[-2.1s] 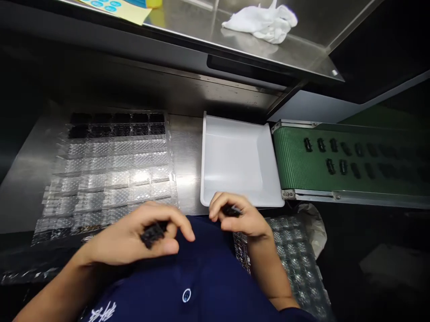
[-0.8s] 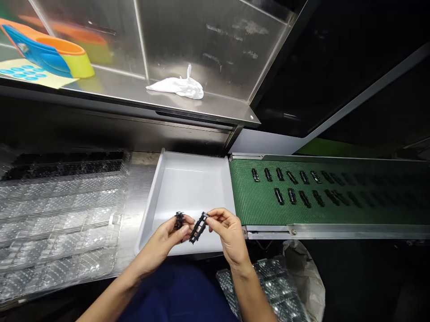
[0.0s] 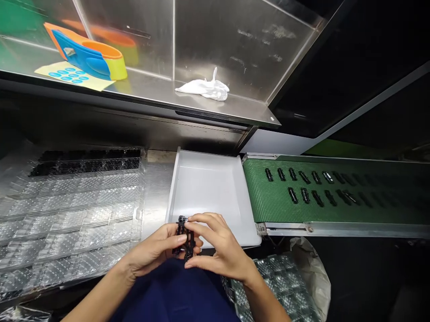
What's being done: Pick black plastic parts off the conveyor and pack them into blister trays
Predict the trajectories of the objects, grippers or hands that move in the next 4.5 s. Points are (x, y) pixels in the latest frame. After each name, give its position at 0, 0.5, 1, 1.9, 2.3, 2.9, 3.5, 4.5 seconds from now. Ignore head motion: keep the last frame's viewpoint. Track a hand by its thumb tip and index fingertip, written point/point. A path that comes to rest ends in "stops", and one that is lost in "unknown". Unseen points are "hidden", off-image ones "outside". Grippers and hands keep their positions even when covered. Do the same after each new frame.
stack of black plastic parts: (181, 236) (213, 234) (232, 220) (209, 207) (201, 220) (206, 225) (223, 212) (219, 230)
black plastic part: (269, 174) (269, 174) (269, 174) (227, 201) (208, 218) hidden hidden hidden
black plastic part: (281, 174) (281, 174) (281, 174) (281, 174) (281, 174) (281, 174) (277, 171) (226, 229)
left hand: (190, 236)/(197, 238) (218, 231)/(229, 230) (241, 222)/(244, 223) (219, 205)/(220, 202) (211, 220)/(210, 215) (210, 221)/(217, 218) (232, 212)/(232, 209) (227, 232)/(229, 225)
right hand: (186, 264)/(185, 223) (209, 252)/(220, 212) (224, 244)/(231, 199) (235, 202)/(236, 189) (207, 239)/(203, 214) (208, 253)/(208, 203) (274, 168)/(274, 168) (224, 256)/(230, 204)

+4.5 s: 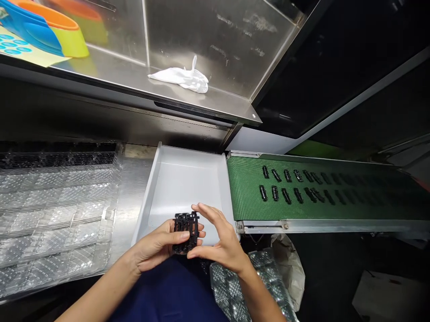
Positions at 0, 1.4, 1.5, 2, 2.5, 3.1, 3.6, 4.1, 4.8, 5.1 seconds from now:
stack of black plastic parts: (184, 233) (195, 222) (195, 222) (200, 222) (201, 219) (200, 209) (190, 202) (177, 218) (151, 229) (138, 231)
black plastic part: (263, 193) (205, 222) (206, 225) (207, 225) (208, 225) hidden hidden hidden hidden hidden
black plastic part: (265, 172) (265, 172) (265, 172) (265, 172) (265, 172) (265, 172) (241, 173) (196, 217) (168, 230) (149, 228)
left hand: (191, 234)/(198, 226) (202, 225)/(201, 219) (203, 225)/(203, 219) (205, 224)/(207, 218) (205, 222)/(207, 215) (210, 217)/(211, 213) (203, 206)/(204, 201) (194, 219)/(196, 214) (175, 229)/(178, 221) (162, 228)/(168, 217)
right hand: (186, 261)/(198, 204) (208, 223)/(202, 206) (204, 232)/(202, 205) (200, 246)/(217, 199) (199, 248)/(219, 197) (217, 208)/(219, 182) (244, 172)/(240, 168) (195, 231)/(196, 207) (175, 222)/(182, 215) (155, 256)/(161, 208)

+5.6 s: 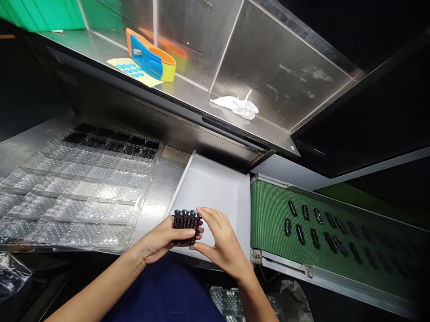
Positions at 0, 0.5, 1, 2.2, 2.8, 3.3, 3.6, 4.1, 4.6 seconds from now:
stack of black plastic parts: (186, 226) (187, 225) (183, 222) (124, 183) (141, 168) (141, 163) stops
stack of black plastic parts: (292, 208) (292, 208) (292, 208) (292, 208) (292, 208) (292, 208) (278, 199) (225, 212) (208, 217)
black plastic part: (288, 227) (288, 227) (288, 227) (288, 227) (288, 227) (288, 227) (288, 227) (288, 227) (241, 234)
right hand: (192, 246)/(196, 209) (199, 225)/(197, 221) (186, 219)/(186, 216) (120, 179)/(121, 180) (132, 175)/(141, 163) (168, 171)/(182, 153) (282, 196)/(288, 195) (258, 218)/(255, 217) (256, 230)/(249, 230)

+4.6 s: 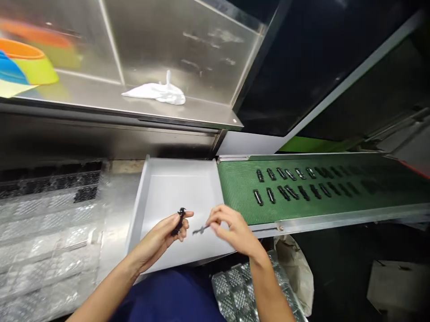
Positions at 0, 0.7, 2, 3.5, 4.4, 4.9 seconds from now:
stack of black plastic parts: (179, 222) (112, 252) (174, 245) (187, 234) (130, 258) (136, 250)
black plastic part: (200, 230) (145, 241) hidden hidden hidden hidden
black plastic part: (258, 198) (258, 198) (185, 247) hidden hidden hidden
black plastic part: (271, 195) (271, 195) (271, 195) (263, 194) (161, 253) (171, 242)
left hand: (182, 217)/(192, 214) (140, 239)/(157, 231) (185, 244)/(192, 243) (194, 235)/(200, 229) (154, 251)/(164, 247) (160, 244)/(168, 239)
right hand: (215, 219)/(208, 221) (138, 268)/(140, 216) (193, 240)/(185, 237) (260, 191)/(260, 190) (164, 245)/(150, 246) (167, 266)/(161, 214)

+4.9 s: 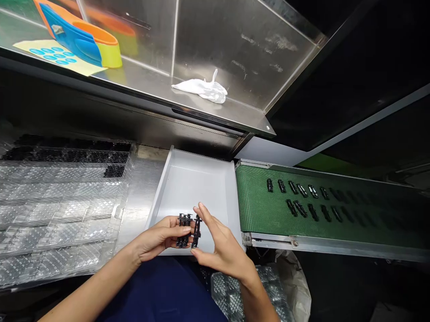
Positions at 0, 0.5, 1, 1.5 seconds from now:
stack of black plastic parts: (184, 230) (195, 229) (199, 219) (193, 209)
black plastic part: (270, 185) (270, 185) (270, 185) (231, 189)
left hand: (193, 229)/(198, 227) (200, 226)/(206, 223) (208, 216)/(210, 216) (201, 207)/(204, 204)
right hand: (195, 251)/(199, 203) (199, 252)/(213, 199) (234, 189)/(236, 180) (240, 190)/(234, 188)

